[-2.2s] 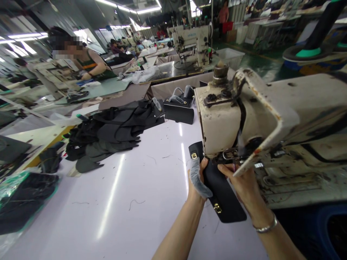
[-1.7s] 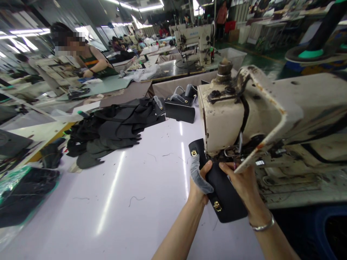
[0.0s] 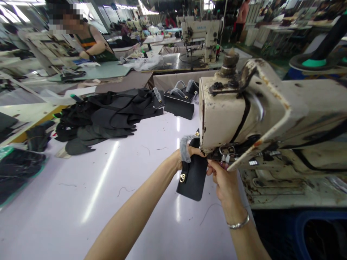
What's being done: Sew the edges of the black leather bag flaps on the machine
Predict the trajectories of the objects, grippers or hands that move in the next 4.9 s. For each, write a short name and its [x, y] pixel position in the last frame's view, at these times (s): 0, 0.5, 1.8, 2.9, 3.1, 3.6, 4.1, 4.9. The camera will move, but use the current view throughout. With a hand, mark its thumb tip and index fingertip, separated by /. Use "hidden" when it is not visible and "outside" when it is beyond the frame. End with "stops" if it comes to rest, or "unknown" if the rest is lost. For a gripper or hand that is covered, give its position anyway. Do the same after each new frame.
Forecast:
black leather bag flap with wrapped handle: [194, 170] [190, 166] [191, 167] [198, 170] [198, 170] [199, 170] [199, 169] [204, 171]
left hand: [207, 156]/[208, 155] [205, 150]/[202, 152] [201, 153]/[202, 154] [205, 157]/[207, 154] [205, 157]/[207, 154] [204, 156]/[207, 154] [205, 156]/[207, 154] [206, 160]/[200, 156]
right hand: [208, 159]/[212, 166] [206, 159]/[207, 164] [207, 159]/[206, 167] [204, 163]/[205, 163] stops

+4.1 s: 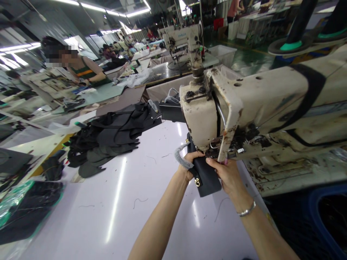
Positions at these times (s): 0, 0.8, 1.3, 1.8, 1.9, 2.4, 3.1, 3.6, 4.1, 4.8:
black leather bag flap with wrapped handle: [203, 168] [208, 168] [208, 167] [206, 165] [206, 164] [204, 162] [200, 157] [196, 150] [191, 145] [187, 148]
small pink thread snips: hidden hidden hidden hidden hidden hidden [229, 170] [224, 165] [218, 166] [215, 164]
left hand: [206, 154]/[208, 152] [208, 157]/[202, 155] [208, 156]/[204, 155] [208, 154]/[205, 153] [208, 154]/[204, 151] [209, 153]/[206, 147] [204, 147]/[204, 145] [202, 141]/[201, 140] unknown

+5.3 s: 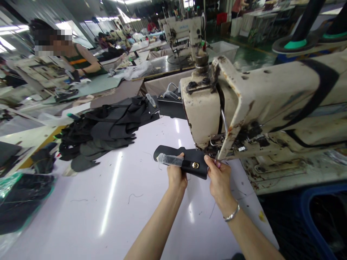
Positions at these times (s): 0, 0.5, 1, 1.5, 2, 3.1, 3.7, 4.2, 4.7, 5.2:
black leather bag flap with wrapped handle: [182, 161] [183, 168] [183, 174] [180, 173] [177, 167] [183, 169] [184, 167] [183, 163] [180, 165] [179, 179]
left hand: [185, 154]/[183, 155] [186, 163]/[183, 165] [196, 185]/[192, 167] [203, 167]/[202, 153] [200, 157]/[198, 148] [209, 157]/[208, 152] [209, 157]/[206, 151] [206, 156]/[203, 152] [207, 154]/[203, 153] [207, 151]/[205, 154]
right hand: [205, 156]/[214, 169] [208, 163]/[219, 176] [209, 162]/[217, 173] [209, 162]/[221, 173] [208, 158]/[219, 167] [210, 163]/[209, 173] [208, 159]/[209, 170] [207, 154]/[204, 166] [204, 153]/[201, 163] [203, 153]/[201, 163]

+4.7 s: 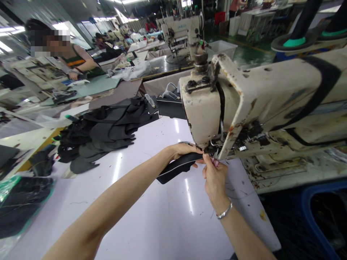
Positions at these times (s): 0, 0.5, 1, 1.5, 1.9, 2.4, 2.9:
black leather bag flap with wrapped handle: [180, 165] [180, 179] [188, 190] [192, 192] [200, 197] [220, 198] [220, 193]
small pink thread snips: [216, 162] [215, 162] [216, 163] [217, 163] [220, 163] [225, 161] [227, 160]
right hand: [204, 153]/[201, 163] [203, 153]/[201, 163] [204, 154]/[204, 166] [204, 154]/[204, 165] [206, 155]/[209, 168] [208, 156]/[210, 162] [209, 156]/[209, 157]

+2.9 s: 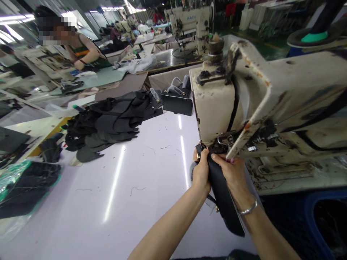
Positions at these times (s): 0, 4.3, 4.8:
black leather bag flap with wrapped handle: [221, 191] [190, 146] [190, 146]
black leather bag flap with wrapped handle: hidden outside [209, 211]
small pink thread snips: [230, 160] hidden [234, 187]
left hand: [207, 149]/[206, 150] [273, 234]/[275, 244] [193, 215]/[202, 193]
right hand: [212, 154]/[212, 155] outside [217, 188]/[212, 192]

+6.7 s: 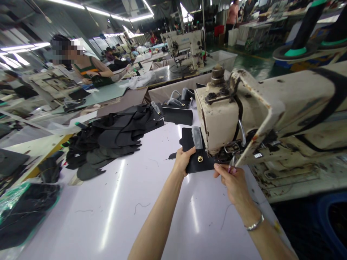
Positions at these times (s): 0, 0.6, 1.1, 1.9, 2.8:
black leather bag flap with wrapped handle: [195, 152] [194, 149] [193, 150] [187, 165] [196, 184]
small pink thread snips: [232, 168] [229, 169] [225, 167] [226, 170] [232, 171]
left hand: [200, 149]/[197, 145] [199, 146]/[196, 144] [197, 149]/[194, 146] [191, 163]/[185, 158] [206, 181]/[194, 175]
right hand: [214, 164]/[217, 176] [212, 162]/[215, 176] [208, 158]/[216, 172] [211, 160]/[218, 175] [217, 165]/[220, 176]

